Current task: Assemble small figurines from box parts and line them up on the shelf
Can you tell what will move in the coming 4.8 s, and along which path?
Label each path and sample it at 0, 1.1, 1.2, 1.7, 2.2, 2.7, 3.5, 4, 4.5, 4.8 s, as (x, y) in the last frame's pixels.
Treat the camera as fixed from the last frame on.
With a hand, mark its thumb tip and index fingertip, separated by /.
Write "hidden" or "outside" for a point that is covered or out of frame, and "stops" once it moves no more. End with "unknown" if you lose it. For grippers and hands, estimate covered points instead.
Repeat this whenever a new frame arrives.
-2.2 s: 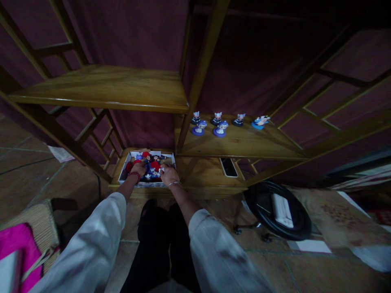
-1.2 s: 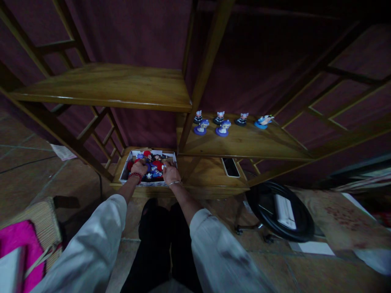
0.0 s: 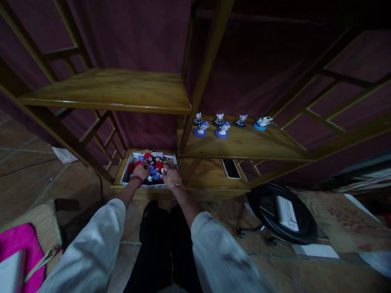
small purple and white figurine: (164, 171) (161, 175) (161, 175) (165, 182) (173, 193) (187, 211) (196, 236) (198, 239) (196, 232) (195, 234)
round purple figurine base: hidden hidden hidden (157, 185) (166, 194) (174, 209) (182, 246) (184, 253) (182, 242) (183, 243)
left hand: (147, 167)/(148, 166) (154, 172)/(154, 171) (155, 173)/(154, 172) (161, 180)/(158, 180) (167, 187)/(165, 191) (172, 206)/(172, 208) (179, 244)/(180, 242) (182, 251)/(182, 248) (179, 238)/(179, 236) (181, 238)/(179, 237)
right hand: (164, 171)/(163, 168) (161, 176)/(159, 171) (161, 177)/(159, 171) (166, 184)/(163, 176) (174, 197)/(173, 184) (186, 215)/(182, 201) (196, 242)/(196, 227) (195, 245)/(194, 227) (193, 238)/(192, 219) (195, 240)/(193, 220)

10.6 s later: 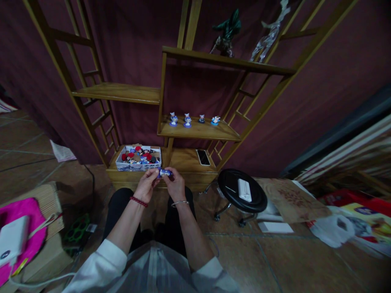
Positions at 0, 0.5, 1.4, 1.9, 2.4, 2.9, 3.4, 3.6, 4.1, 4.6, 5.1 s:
small purple and white figurine: (166, 173) (167, 173) (171, 171) (172, 163) (172, 160) (169, 160) (172, 162) (171, 162) (176, 163) (171, 161) (171, 163)
round purple figurine base: (159, 173) (161, 173) (164, 169) (165, 160) (165, 157) (161, 157) (165, 161) (163, 161) (170, 161) (164, 159) (165, 163)
left hand: (159, 171)/(157, 171) (160, 172)/(158, 171) (164, 171)/(162, 169) (165, 162)/(163, 161) (165, 160)/(164, 158) (161, 161)/(160, 158) (164, 164)/(164, 158) (163, 162)/(162, 155) (170, 163)/(170, 157) (166, 163)/(165, 155) (164, 165)/(164, 159)
right hand: (164, 175)/(164, 170) (166, 174)/(165, 170) (168, 172)/(168, 169) (169, 163)/(169, 161) (168, 160)/(169, 159) (165, 161)/(166, 159) (169, 164)/(169, 161) (167, 162)/(168, 160) (174, 164)/(174, 161) (170, 162)/(169, 160) (169, 165)/(166, 161)

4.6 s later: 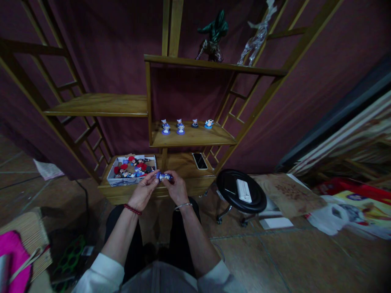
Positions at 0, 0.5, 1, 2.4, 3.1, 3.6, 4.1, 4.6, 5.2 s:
small purple and white figurine: (166, 177) (165, 179) (164, 181) (167, 183) (166, 183) (168, 181) (168, 182) stops
round purple figurine base: (158, 176) (159, 180) (159, 181) (161, 186) (162, 187) (163, 185) (163, 185) stops
left hand: (160, 181)/(159, 171) (158, 182)/(158, 174) (158, 183)/(158, 176) (162, 189)/(162, 182) stops
right hand: (164, 179)/(164, 175) (163, 182)/(160, 177) (164, 183)/(159, 178) (166, 186)/(165, 180) (166, 188)/(164, 181) (168, 185)/(166, 178) (167, 186)/(164, 179) (167, 190)/(163, 183) (168, 188)/(167, 183)

